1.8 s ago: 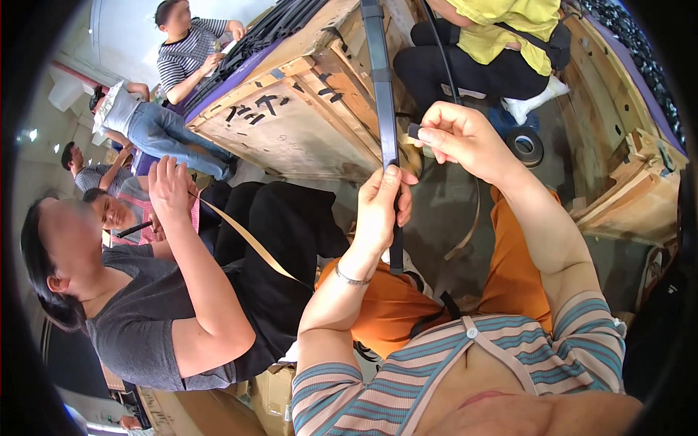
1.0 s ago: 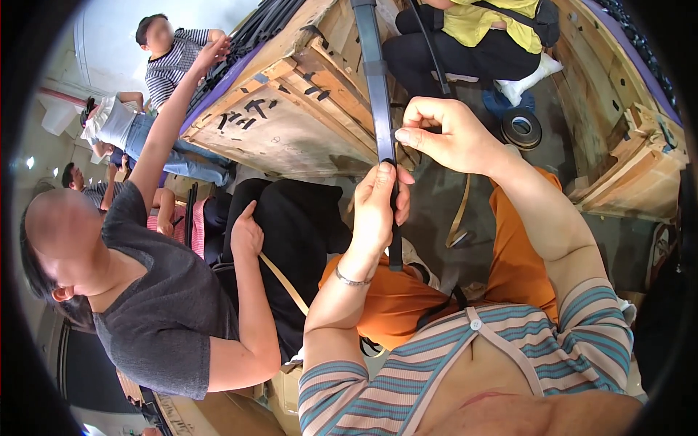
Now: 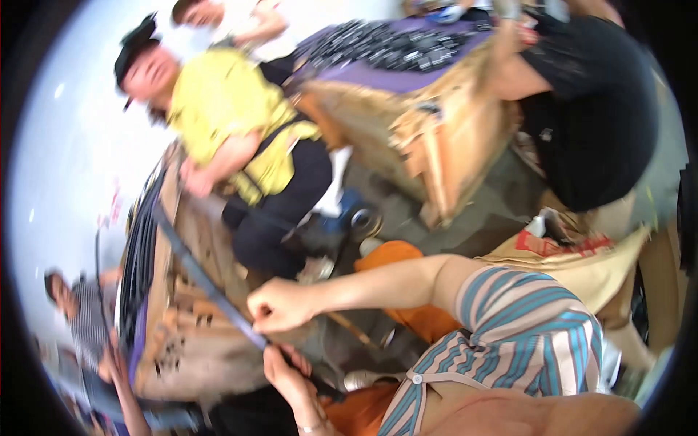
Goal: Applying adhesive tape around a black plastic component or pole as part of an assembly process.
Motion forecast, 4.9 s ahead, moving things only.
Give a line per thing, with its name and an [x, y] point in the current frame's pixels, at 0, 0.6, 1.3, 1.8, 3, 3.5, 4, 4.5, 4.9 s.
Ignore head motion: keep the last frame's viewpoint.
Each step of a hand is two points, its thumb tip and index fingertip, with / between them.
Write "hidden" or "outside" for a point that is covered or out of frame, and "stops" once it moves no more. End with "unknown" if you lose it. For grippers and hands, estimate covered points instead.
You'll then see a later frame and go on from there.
long black plastic pole: [224, 305] [239, 288] [212, 335] [226, 323] [215, 344] [217, 344] [214, 341] [211, 351] [210, 356]
black tape strip with tan backing: [340, 322] [347, 329] [240, 339] [299, 348] [246, 340] [246, 343] stops
left hand: [266, 344]/[286, 351] [278, 332]/[298, 344] [240, 365]/[268, 371] [260, 352]/[273, 356] [240, 368]/[249, 351] [250, 360]/[240, 364] [245, 359]/[239, 364] [225, 382]/[244, 364] [224, 388]/[245, 371]
right hand: [258, 330]/[265, 319] [271, 319]/[282, 309] [231, 338]/[235, 331] [240, 344]/[244, 337] [244, 336]/[256, 332] [247, 342]/[261, 336] stops

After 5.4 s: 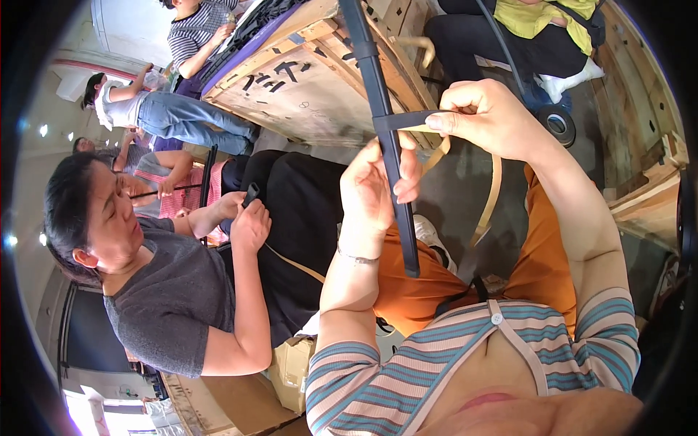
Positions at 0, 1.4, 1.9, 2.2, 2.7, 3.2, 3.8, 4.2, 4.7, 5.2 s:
long black plastic pole: [381, 104] [378, 111] [368, 113] [417, 117] [384, 111] [391, 113] [440, 100] [365, 75] [330, 110] [348, 114]
black tape strip with tan backing: [431, 123] [438, 193] [445, 200] [448, 177] [423, 122] [417, 118] [452, 58] [432, 135] [413, 146] [404, 154]
left hand: [366, 136]/[408, 139] [369, 144]/[409, 166] [373, 149]/[404, 168] [392, 169]/[436, 212] [372, 139]/[415, 181] [372, 136]/[413, 181] [445, 173]/[459, 185] [416, 148]/[413, 138] [387, 131]/[398, 137] [390, 140]/[402, 147]
right hand: [434, 124]/[464, 130] [413, 147]/[420, 155] [399, 139]/[402, 146] [411, 118]/[403, 121] [394, 141]/[379, 100] [403, 139]/[382, 112] [456, 71]/[429, 45] [444, 180]/[415, 133] [423, 149]/[412, 145] [414, 157]/[413, 156]

